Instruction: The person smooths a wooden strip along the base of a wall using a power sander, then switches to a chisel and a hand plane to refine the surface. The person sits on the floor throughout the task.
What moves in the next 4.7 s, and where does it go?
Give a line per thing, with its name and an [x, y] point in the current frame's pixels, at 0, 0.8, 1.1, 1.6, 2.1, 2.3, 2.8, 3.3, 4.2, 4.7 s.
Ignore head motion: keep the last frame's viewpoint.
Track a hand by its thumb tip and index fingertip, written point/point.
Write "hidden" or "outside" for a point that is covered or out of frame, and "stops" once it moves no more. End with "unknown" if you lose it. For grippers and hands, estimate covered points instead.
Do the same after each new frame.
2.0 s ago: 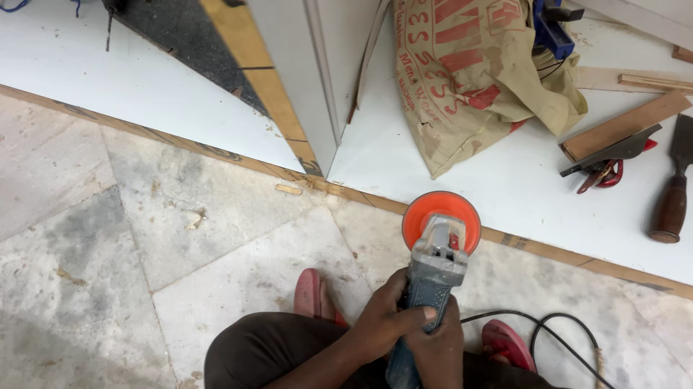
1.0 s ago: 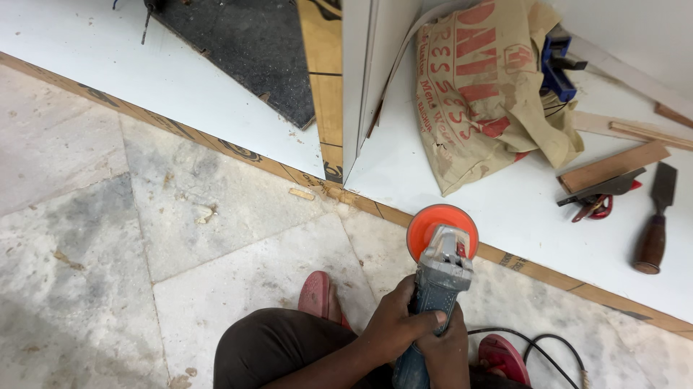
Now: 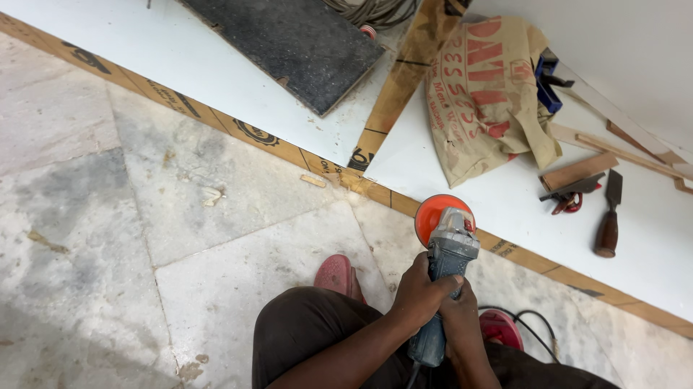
angle grinder with orange sanding disc: [446, 268] [416, 242] [403, 232] [398, 231] [402, 233] [404, 233] [409, 235] [416, 238] [431, 248] [473, 280]
left hand: [458, 278]/[442, 268] [429, 242]/[421, 236] [413, 229]/[406, 226] [408, 227]/[400, 226] [411, 230]/[403, 228] [413, 230]/[407, 228] [418, 234]/[411, 231] [426, 238]/[417, 235] [442, 252]/[431, 245] [464, 261]/[473, 276]
right hand: [437, 288]/[440, 278] [410, 260]/[411, 252] [401, 246]/[399, 240] [397, 245]/[395, 240] [397, 248]/[398, 243] [400, 248]/[400, 244] [404, 252]/[404, 246] [412, 255]/[410, 248] [424, 269]/[426, 258] [455, 300]/[456, 286]

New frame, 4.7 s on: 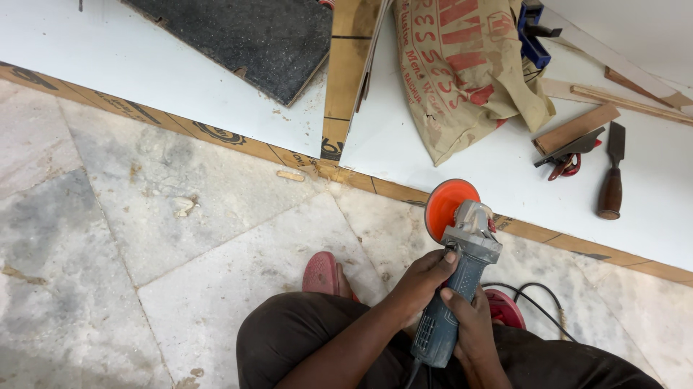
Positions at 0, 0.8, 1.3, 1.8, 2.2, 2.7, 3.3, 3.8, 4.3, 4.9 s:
angle grinder with orange sanding disc: [463, 270] [466, 280] [472, 280] [513, 285] [527, 295] outside outside outside outside outside
black power cord: [519, 291] [519, 291] [519, 291] [519, 291] [519, 291] [519, 291] outside outside outside outside
left hand: [450, 253]/[463, 265] [454, 264]/[462, 272] [469, 278]/[470, 270] [470, 279]/[472, 270] [491, 278]/[482, 263] outside outside outside outside outside
right hand: [447, 292]/[448, 275] [450, 302]/[441, 289] [446, 301]/[440, 284] [490, 312]/[463, 273] [514, 307]/[501, 274] outside outside outside outside outside

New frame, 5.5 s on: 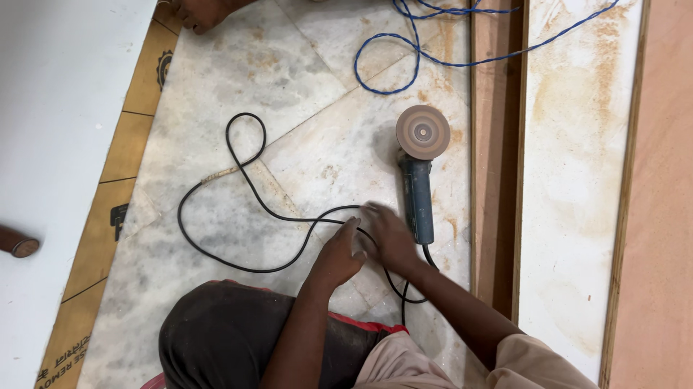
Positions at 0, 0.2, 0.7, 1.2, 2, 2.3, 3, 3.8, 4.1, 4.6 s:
wooden-handled chisel: [13, 241] [13, 241] [13, 241] [13, 241] outside [7, 203] outside outside outside outside
black power cord: [316, 220] [306, 226] [346, 206] [344, 190] hidden hidden hidden hidden hidden hidden
left hand: [362, 253]/[355, 219] [337, 234]/[328, 214] [310, 233]/[271, 236] [371, 271]/[352, 256] outside outside outside outside outside outside
right hand: [366, 233]/[371, 202] [350, 235]/[340, 214] [401, 222]/[398, 214] [366, 231]/[367, 221] [24, 267]/outside [57, 234]/[50, 201] outside outside outside outside

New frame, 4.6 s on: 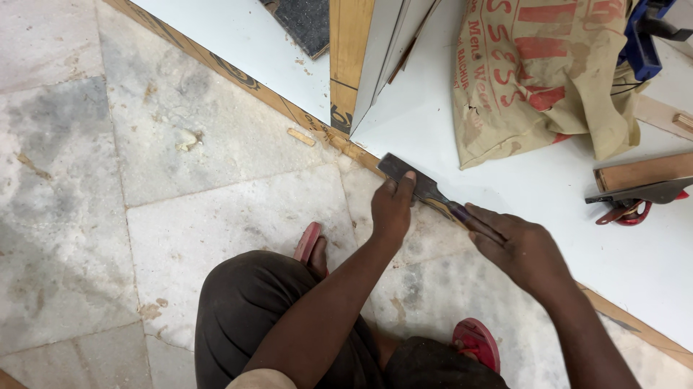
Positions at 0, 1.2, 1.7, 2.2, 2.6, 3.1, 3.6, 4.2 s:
wooden-handled chisel: [444, 201] [429, 189] [414, 178] [420, 176] [410, 172] [417, 173] [417, 175] [430, 201]
left hand: [412, 174]/[416, 192] [395, 160]/[398, 184] [387, 155]/[392, 181] [384, 152]/[391, 175] [382, 151]/[387, 176] [384, 151]/[390, 174] [385, 151]/[392, 177] [399, 153]/[403, 174]
right hand: [472, 240]/[471, 210] [449, 220]/[447, 188] [448, 214]/[446, 186] [440, 210]/[441, 181] [441, 207]/[438, 177] [441, 206]/[442, 178] [445, 205]/[444, 179] [454, 225]/[446, 215]

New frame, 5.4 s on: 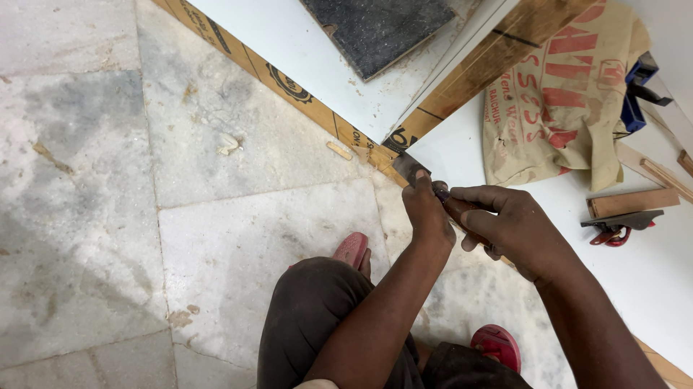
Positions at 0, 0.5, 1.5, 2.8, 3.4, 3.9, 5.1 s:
wooden-handled chisel: [439, 189] [438, 187] [440, 185] [439, 186] [437, 188] [437, 184] [427, 180]
right hand: [463, 213]/[450, 201] [457, 211]/[445, 200] [457, 208]/[448, 201] [460, 209]/[452, 193] [449, 209]/[444, 200] [451, 211]/[445, 198] [441, 214]/[434, 194]

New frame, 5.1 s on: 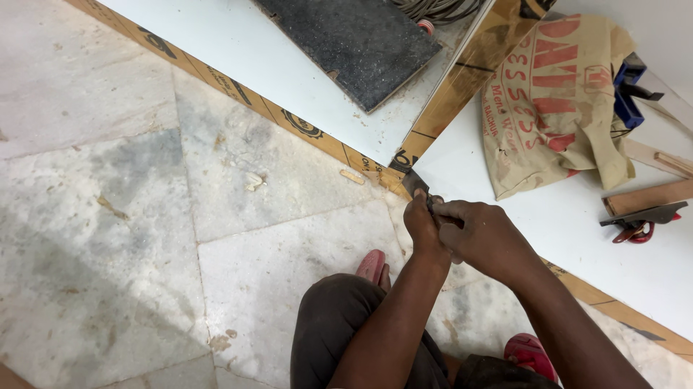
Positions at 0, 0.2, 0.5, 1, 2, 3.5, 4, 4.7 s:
wooden-handled chisel: [431, 201] [433, 204] [432, 199] [430, 201] [514, 275] [567, 272] [562, 233] [607, 202]
left hand: [417, 192]/[433, 201] [418, 194]/[433, 201] [418, 194]/[435, 201] [416, 196]/[433, 201] [516, 250]/[504, 249] [546, 312]/[539, 266] [527, 252]/[542, 234] [578, 212]/[595, 198]
right hand: [444, 228]/[438, 212] [444, 230]/[438, 217] [442, 228]/[436, 214] [442, 224]/[435, 213] [510, 296]/[505, 287] [575, 260]/[559, 261] [569, 262]/[569, 258] [598, 261]/[607, 258]

